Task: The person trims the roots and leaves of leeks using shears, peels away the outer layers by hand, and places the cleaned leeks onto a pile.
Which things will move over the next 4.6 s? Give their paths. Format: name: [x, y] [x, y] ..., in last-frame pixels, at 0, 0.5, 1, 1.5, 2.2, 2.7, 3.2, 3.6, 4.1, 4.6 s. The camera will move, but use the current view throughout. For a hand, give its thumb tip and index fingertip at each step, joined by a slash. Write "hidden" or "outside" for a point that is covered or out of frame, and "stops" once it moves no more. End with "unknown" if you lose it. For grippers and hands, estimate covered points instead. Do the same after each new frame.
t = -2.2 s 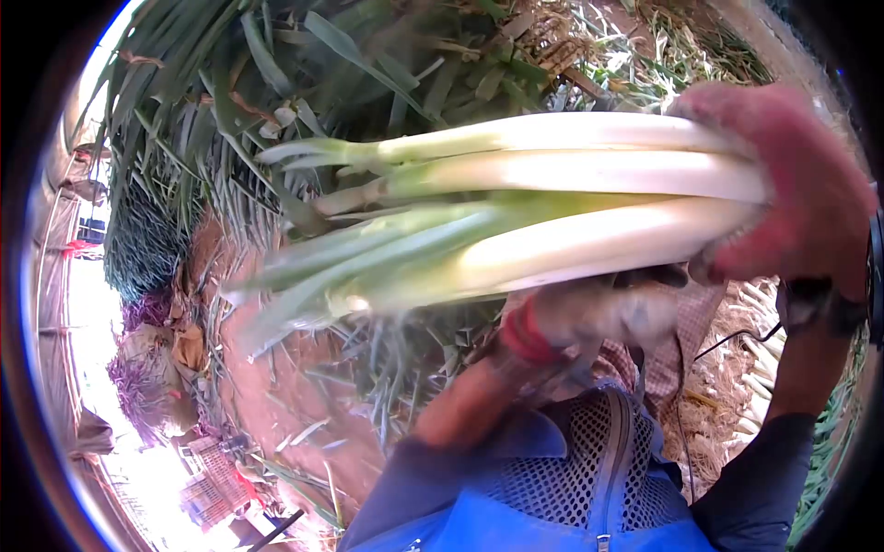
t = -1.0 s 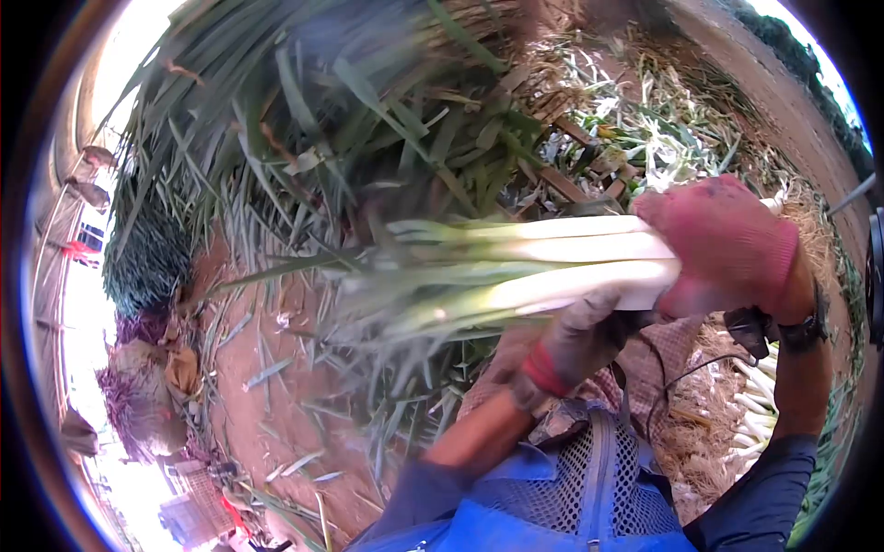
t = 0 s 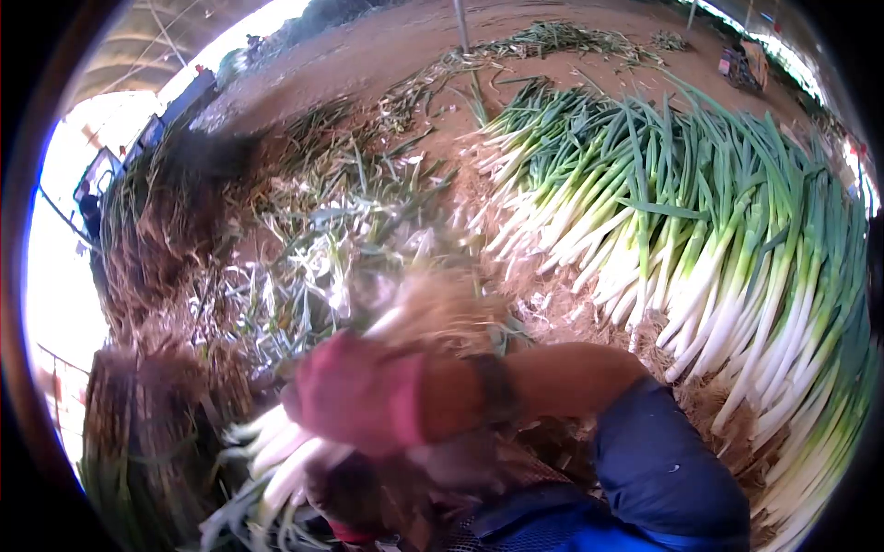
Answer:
bunch of peeled white leeks: [297, 435] [479, 108] [521, 131] [521, 131] [521, 131] hidden hidden hidden hidden hidden
metal trimming tool: hidden hidden hidden hidden [451, 377] [292, 435] [326, 525] [329, 498] [346, 498] [341, 500]
small bunch of leeks: hidden hidden hidden hidden hidden hidden hidden hidden [276, 479] [332, 499]
left hand: [292, 466]/[307, 414] [518, 186]/[472, 133] [325, 457]/[323, 451] [352, 490]/[348, 481] [350, 496]/[346, 487] [301, 494]/[305, 476] [319, 519]/[315, 508] [310, 526]/[282, 535] [292, 521]/[281, 521] [382, 546]/[367, 551]
right hand: [339, 402]/[326, 385] [473, 169]/[489, 149] [459, 313]/[467, 321] [465, 422]/[472, 414] [447, 367]/[447, 377] [357, 450]/[347, 426] [362, 541]/[327, 511] [348, 519]/[330, 491] [364, 521]/[349, 488] [363, 517]/[343, 483]

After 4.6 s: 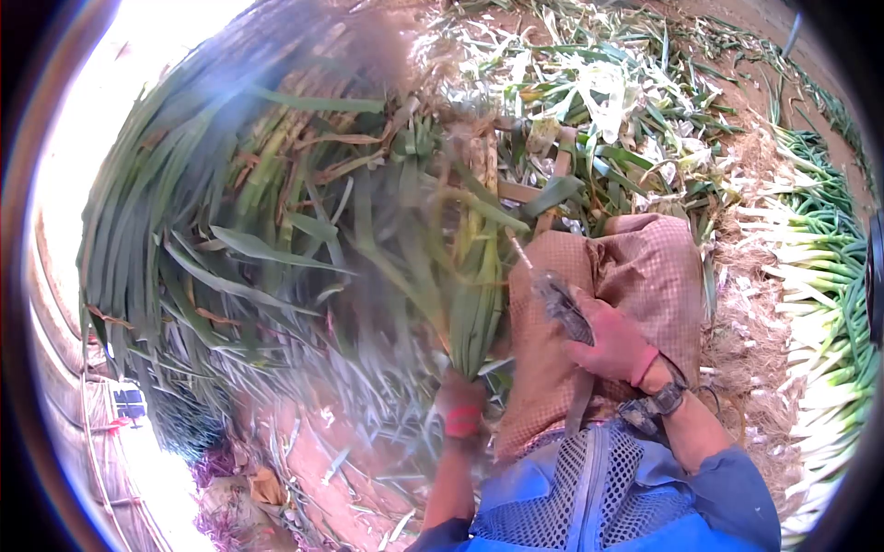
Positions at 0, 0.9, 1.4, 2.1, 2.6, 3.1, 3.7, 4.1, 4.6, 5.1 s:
metal trimming tool: [558, 301] [518, 223] [517, 203] [542, 302] [509, 285] [503, 203] [548, 315] [552, 320] [501, 315] [477, 234]
small bunch of leeks: [472, 283] [473, 252] [475, 246] [494, 278] [480, 286] [481, 272] [464, 269] [481, 280] [488, 289] [478, 276]
left hand: [479, 369]/[451, 363] [502, 275]/[482, 258] [510, 267]/[485, 261] [529, 321]/[507, 317] [491, 306]/[482, 301] [484, 289]/[465, 278] [462, 275]/[449, 273] [498, 300]/[474, 300] [492, 313]/[486, 309] [459, 282]/[446, 273]
right hand: [571, 339]/[575, 283] [531, 250]/[524, 213] [527, 229]/[524, 195] [563, 340]/[556, 292] [525, 313]/[516, 275] [514, 222]/[512, 185] [564, 355]/[559, 301] [572, 359]/[568, 297] [516, 340]/[512, 293] [491, 261]/[489, 225]

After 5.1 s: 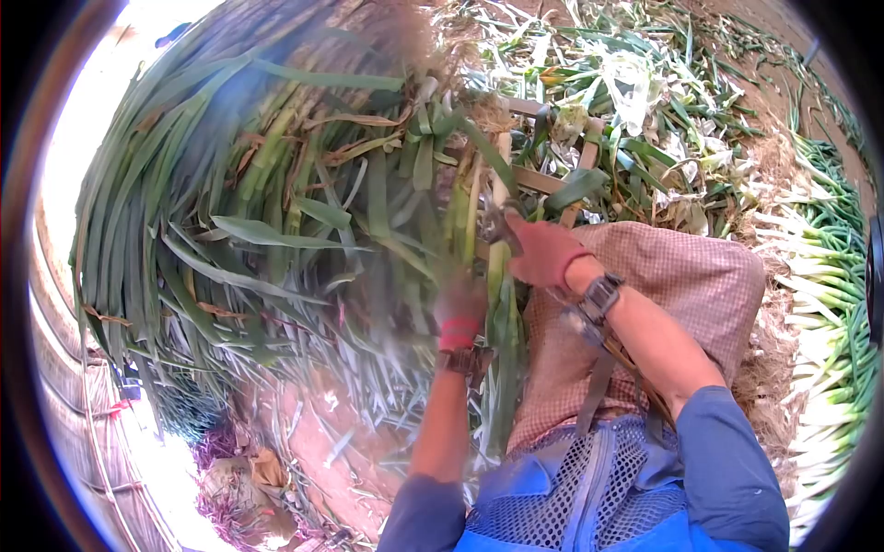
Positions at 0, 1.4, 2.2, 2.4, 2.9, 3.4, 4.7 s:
metal trimming tool: [503, 228] [555, 285] [513, 296] [509, 288] [509, 264] [513, 252] [530, 333]
small bunch of leeks: [499, 269] [528, 274] stops
single slender leek: [452, 228] [455, 232] [473, 235] [472, 238] [473, 239] [463, 244] [474, 282]
left hand: [479, 275]/[464, 264] [498, 267]/[498, 250] [470, 245]/[459, 227] [468, 242]/[462, 229] [472, 247]/[460, 237] [458, 280]/[440, 262] [488, 319]/[456, 315]
right hand: [518, 258]/[515, 219] [562, 321]/[568, 275] [526, 324]/[527, 275] [517, 317]/[525, 273] [510, 288]/[523, 246] [520, 283]/[525, 238] [544, 371]/[546, 316]

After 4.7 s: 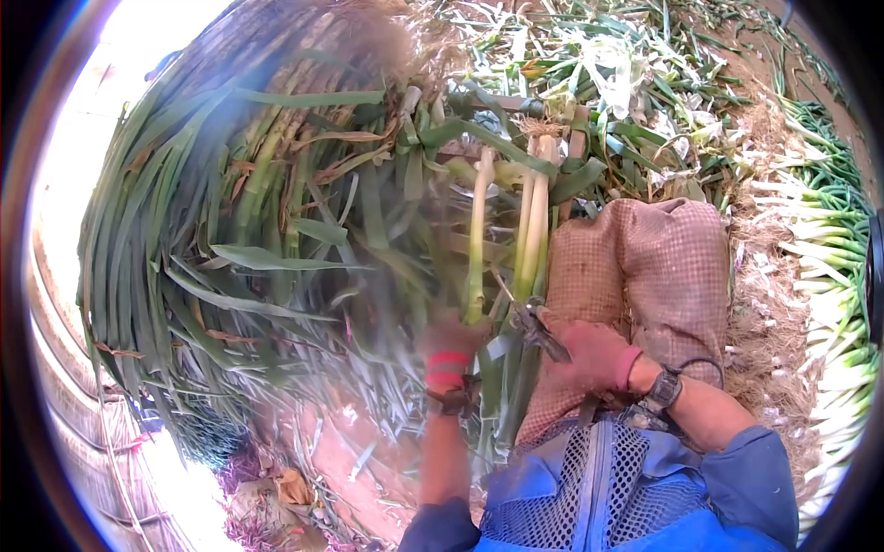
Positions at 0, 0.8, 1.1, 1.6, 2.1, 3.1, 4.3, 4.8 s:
metal trimming tool: [535, 328] [555, 296] [557, 306] [539, 297] [519, 286] [503, 293] [494, 249] [482, 219]
pair of leeks: hidden hidden [416, 191] [439, 256] [456, 262] stops
left hand: [493, 319]/[462, 318] [457, 245]/[423, 229] [439, 190]/[412, 186] [439, 349]/[429, 345] [478, 297]/[458, 296] [479, 279]/[460, 267] stops
right hand: [552, 365]/[549, 310] [568, 332]/[566, 276] [572, 343]/[571, 292] [564, 339]/[548, 279] [541, 320]/[529, 269] [535, 323]/[518, 278] [511, 269]/[504, 231] [499, 236]/[488, 199]

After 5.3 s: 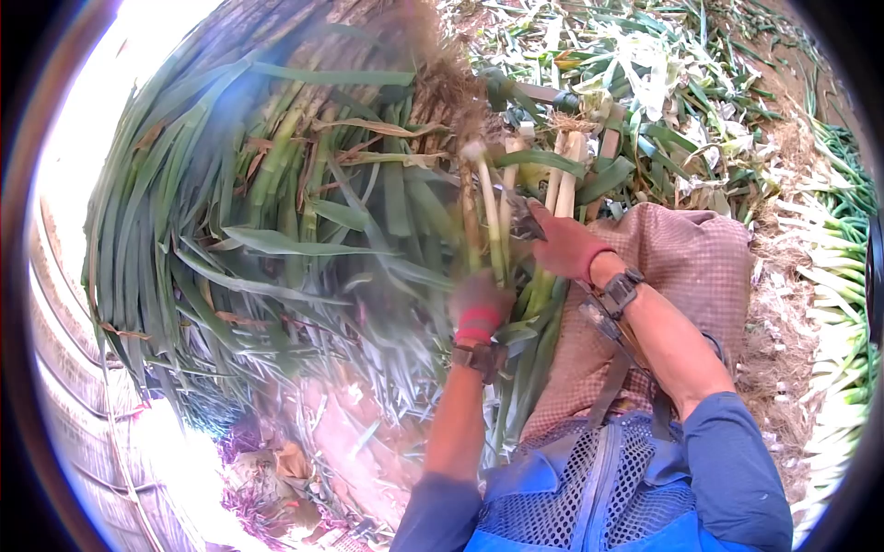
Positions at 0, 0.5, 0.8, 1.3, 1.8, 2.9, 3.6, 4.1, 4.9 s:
metal trimming tool: [525, 218] [559, 324] [551, 337] [527, 269] [564, 295] [520, 318] [520, 306] [561, 327] [555, 315]
pair of leeks: [488, 265] [482, 280] [475, 288] [479, 288] [547, 313] [483, 312] [479, 319] [482, 306] [516, 279]
left hand: [508, 289]/[494, 281] [497, 297]/[484, 289] [490, 300]/[480, 293] [492, 300]/[480, 293] [558, 344]/[540, 333] [494, 318]/[483, 303] [493, 328]/[481, 308] [489, 311]/[475, 284] [452, 269]/[385, 257]
right hand: [539, 242]/[534, 200] [574, 351]/[564, 305] [565, 364]/[550, 315] [539, 290]/[535, 247] [579, 325]/[569, 276] [534, 343]/[527, 294] [534, 327]/[526, 281] [575, 360]/[569, 306] [569, 353]/[562, 296]

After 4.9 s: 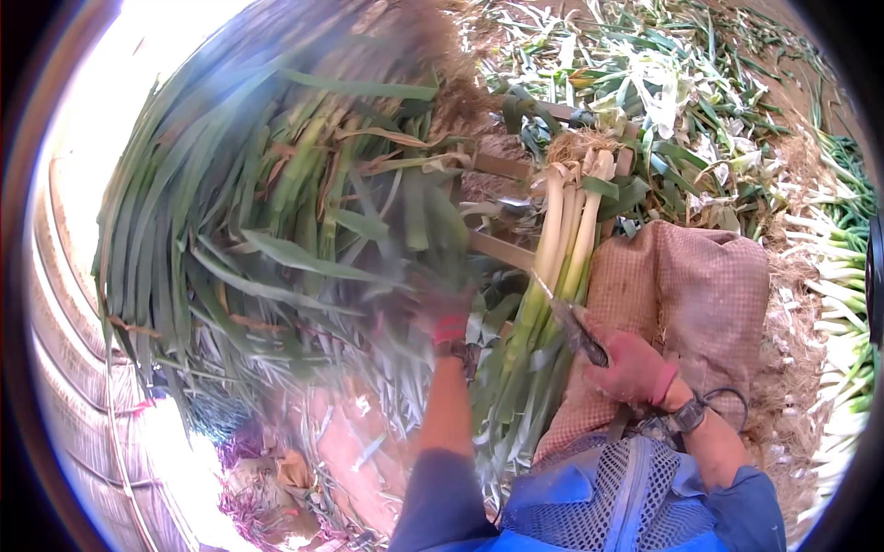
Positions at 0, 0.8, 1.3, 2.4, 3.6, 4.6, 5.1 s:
metal trimming tool: [573, 328] [582, 337] [594, 339] [578, 355] [532, 250] [634, 300] [637, 282]
handful of leafy leeks: [435, 235] [427, 247] [466, 269] [491, 304] [493, 273] [521, 267] [511, 26]
left hand: [468, 284]/[403, 269] [414, 302]/[378, 291] [489, 333]/[465, 331] [491, 366]/[479, 365] [542, 307]/[512, 299] [535, 311]/[525, 300] outside
right hand: [587, 366]/[580, 310] [597, 373]/[591, 319] [610, 379]/[598, 318] [598, 386]/[586, 331] [548, 282]/[542, 234] [642, 333]/[638, 279] [640, 313]/[641, 266]

